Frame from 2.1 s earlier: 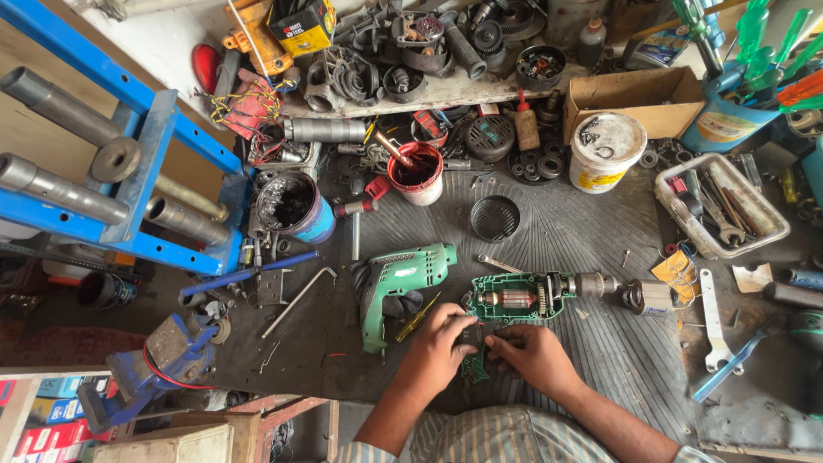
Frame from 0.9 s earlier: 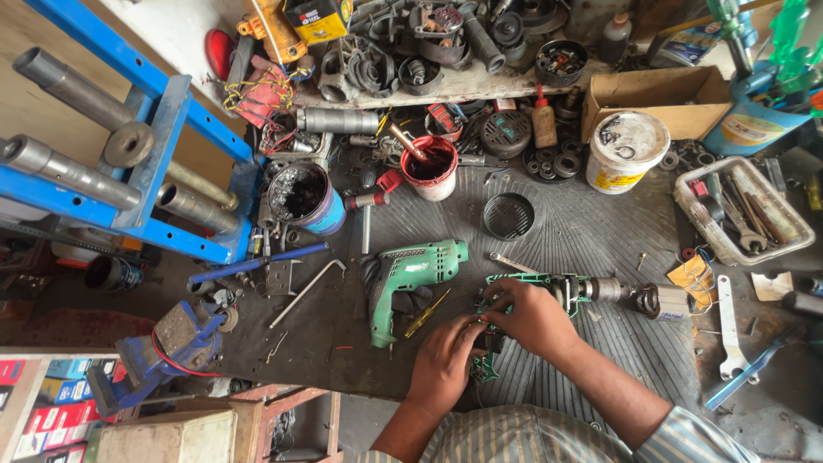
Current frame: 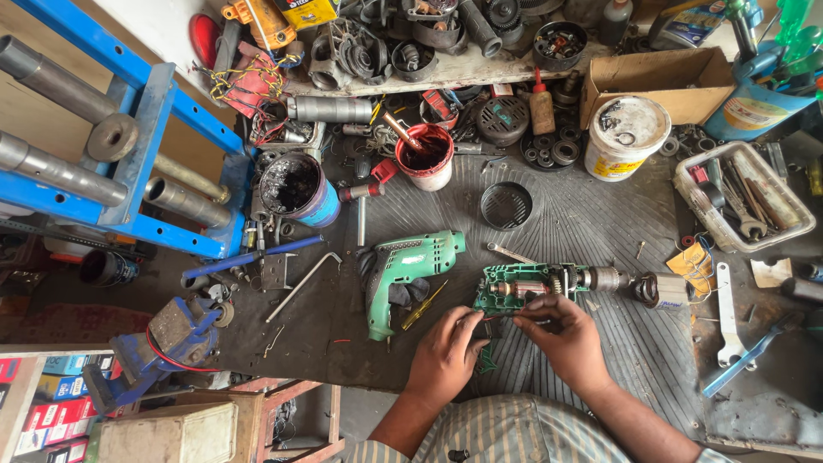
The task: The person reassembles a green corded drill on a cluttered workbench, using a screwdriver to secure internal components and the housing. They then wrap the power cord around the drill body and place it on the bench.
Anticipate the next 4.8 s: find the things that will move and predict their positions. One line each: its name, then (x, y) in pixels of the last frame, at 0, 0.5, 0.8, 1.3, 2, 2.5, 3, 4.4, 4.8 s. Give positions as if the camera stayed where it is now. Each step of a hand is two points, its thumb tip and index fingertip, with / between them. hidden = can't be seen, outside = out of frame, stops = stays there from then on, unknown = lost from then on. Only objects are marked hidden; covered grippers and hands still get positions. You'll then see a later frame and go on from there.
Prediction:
left hand: (482, 342)/(477, 314) (483, 342)/(484, 312) (480, 335)/(481, 306) (479, 332)/(478, 307) (480, 338)/(482, 327) (493, 337)/(493, 326) (497, 335)/(494, 322) (504, 322)/(481, 315) (490, 323)/(470, 317)
right hand: (518, 321)/(527, 305) (508, 308)/(515, 298) (503, 306)/(503, 287) (495, 340)/(485, 305) (497, 334)/(498, 305) (503, 332)/(504, 305) (503, 333)/(509, 307) (520, 328)/(536, 318) (498, 329)/(504, 340)

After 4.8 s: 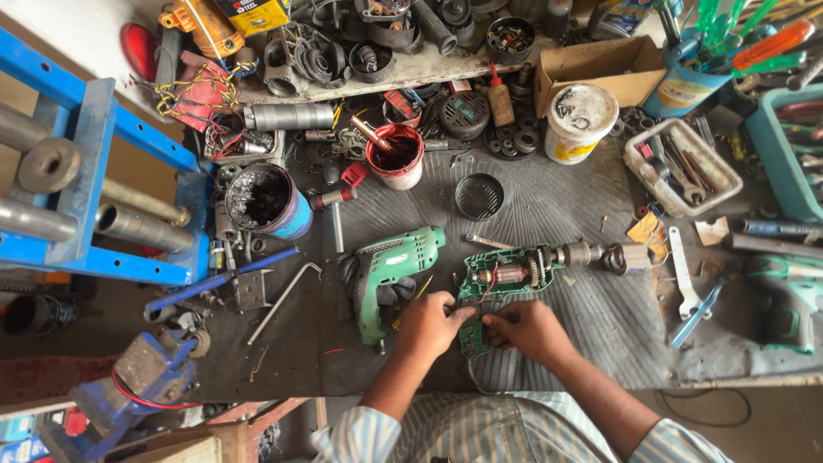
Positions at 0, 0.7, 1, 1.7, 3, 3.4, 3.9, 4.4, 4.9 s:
small carbon brush holder with red wire: hidden hidden hidden (491, 285) (495, 284) (494, 286) (493, 292) (491, 296) (496, 304)
left hand: (473, 311)/(452, 308) (474, 309)/(457, 294) (474, 301)/(465, 300) (500, 301)/(487, 273) (492, 295)/(487, 277) (492, 297)/(487, 283) (490, 300)/(486, 285) (489, 305)/(485, 289) (495, 316)/(490, 295)
right hand: (482, 316)/(487, 326) (517, 281)/(514, 266) (509, 278)/(494, 258) (506, 293)/(497, 274) (510, 292)/(506, 287) (506, 298)/(504, 287) (504, 299)/(500, 293) (503, 304)/(496, 300) (502, 311)/(498, 305)

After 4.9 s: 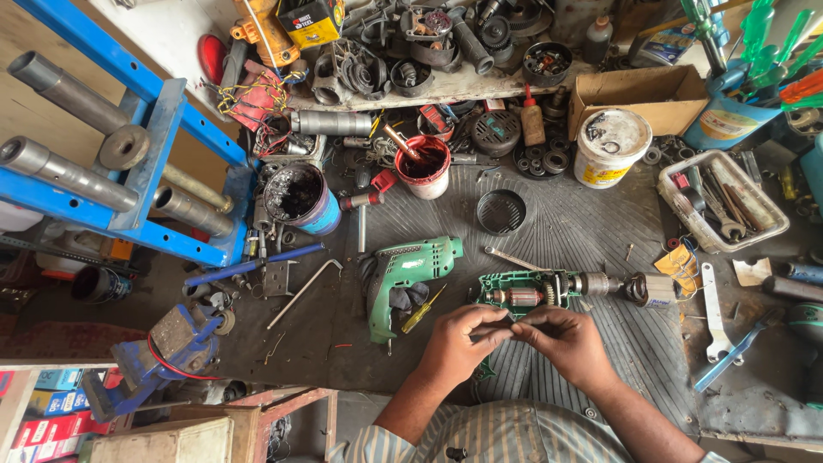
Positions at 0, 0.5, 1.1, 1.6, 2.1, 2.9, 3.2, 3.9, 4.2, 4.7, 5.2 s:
small carbon brush holder with red wire: (511, 323) (506, 340) (487, 283) (488, 289) (481, 296) (481, 289) (483, 291) hidden hidden hidden hidden
left hand: (507, 334)/(504, 313) (498, 348)/(503, 333) (489, 285)/(485, 270) (488, 291)/(486, 277) (478, 293)/(475, 281) (487, 292)/(486, 283) (479, 287)/(485, 276) (491, 310)/(478, 309) (481, 314)/(477, 298) (479, 310)/(478, 300) (428, 304)/(428, 293)
right hand: (517, 331)/(513, 324) (507, 341)/(504, 339) (503, 346)/(499, 329) (499, 357)/(494, 344) (497, 358)/(492, 343) (500, 356)/(495, 344) (500, 358)/(494, 342) (514, 334)/(513, 314) (489, 327)/(486, 283) (492, 328)/(489, 289) (487, 335)/(488, 287)

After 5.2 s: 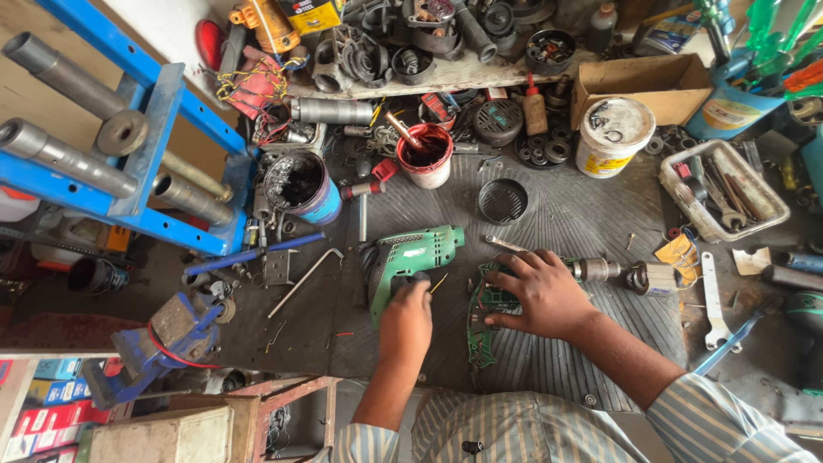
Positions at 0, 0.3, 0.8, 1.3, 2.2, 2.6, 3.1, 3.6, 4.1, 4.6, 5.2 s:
yellow-handled screwdriver: (431, 289) (437, 280) (451, 273) (459, 266) (485, 285) (485, 288) (485, 291) (480, 281) (483, 277) (484, 265) (460, 252)
left hand: (429, 294)/(429, 283) (429, 295)/(428, 284) (451, 266)/(453, 256) (479, 268)/(468, 254) (495, 292)/(492, 288) (495, 297)/(491, 290) (494, 299)/(492, 292) (493, 289)/(488, 282) (496, 286)/(490, 280) (496, 284)/(491, 277) (472, 253)/(474, 254)
right hand: (488, 324)/(489, 277) (491, 315)/(496, 269) (487, 298)/(510, 257) (510, 292)/(511, 265) (514, 288)/(517, 281) (516, 292)/(520, 283) (515, 295)/(520, 287) (510, 294)/(517, 277) (512, 294)/(519, 282) (508, 289)/(515, 276) (494, 281)/(504, 271)

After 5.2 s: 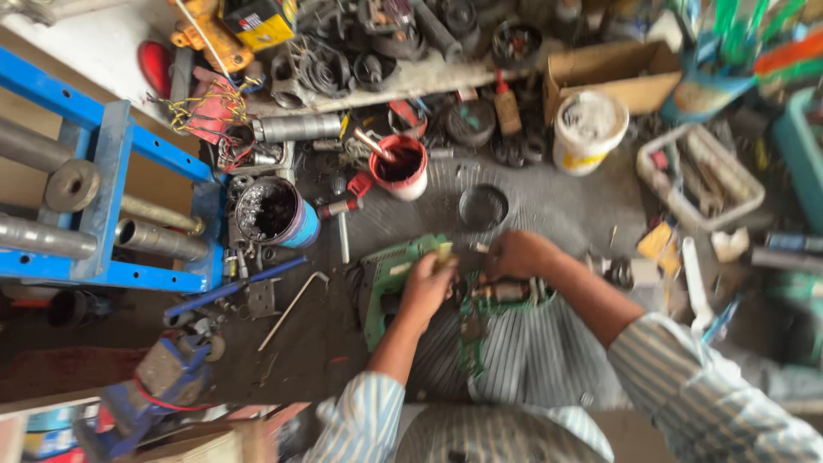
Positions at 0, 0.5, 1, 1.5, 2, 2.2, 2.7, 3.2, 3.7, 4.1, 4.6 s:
yellow-handled screwdriver: (445, 257) (442, 273) (437, 278) (440, 297) stops
left hand: (458, 256)/(460, 255) (460, 285)/(441, 270) (448, 279)/(452, 278) (464, 294)/(450, 290) (466, 291)/(453, 289) (467, 295)/(454, 291) (459, 289)/(450, 287) (464, 292)/(451, 292) stops

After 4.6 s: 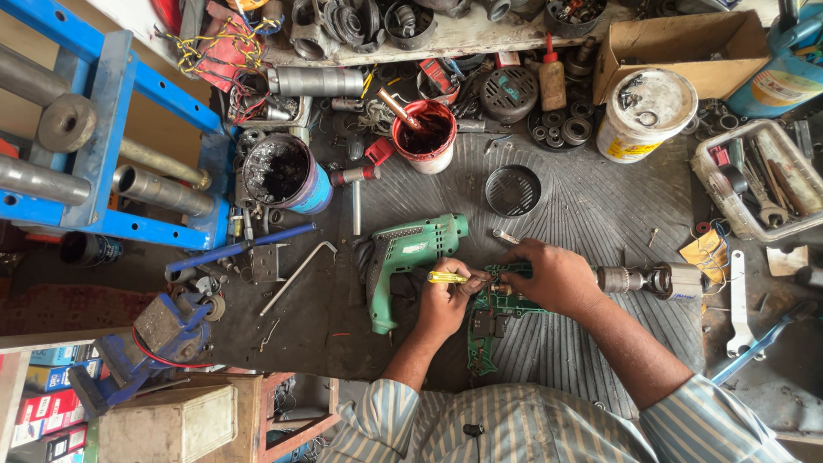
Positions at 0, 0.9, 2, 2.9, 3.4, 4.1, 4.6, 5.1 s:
yellow-handled screwdriver: (454, 279) (453, 277) (426, 276) (481, 296) (481, 312) (490, 294) (496, 314) (499, 298)
left hand: (481, 278)/(468, 274) (479, 278)/(467, 274) (445, 276)/(440, 272) (500, 305)/(483, 294) (488, 315)/(485, 302) (493, 313)/(484, 293) (499, 341)/(495, 303) (507, 329)/(498, 297)
right hand: (506, 282)/(506, 264) (505, 281)/(507, 262) (504, 273)/(510, 255) (518, 305)/(519, 288) (507, 319)/(508, 302) (511, 315)/(512, 293) (519, 313)/(515, 292) (525, 303)/(524, 287)

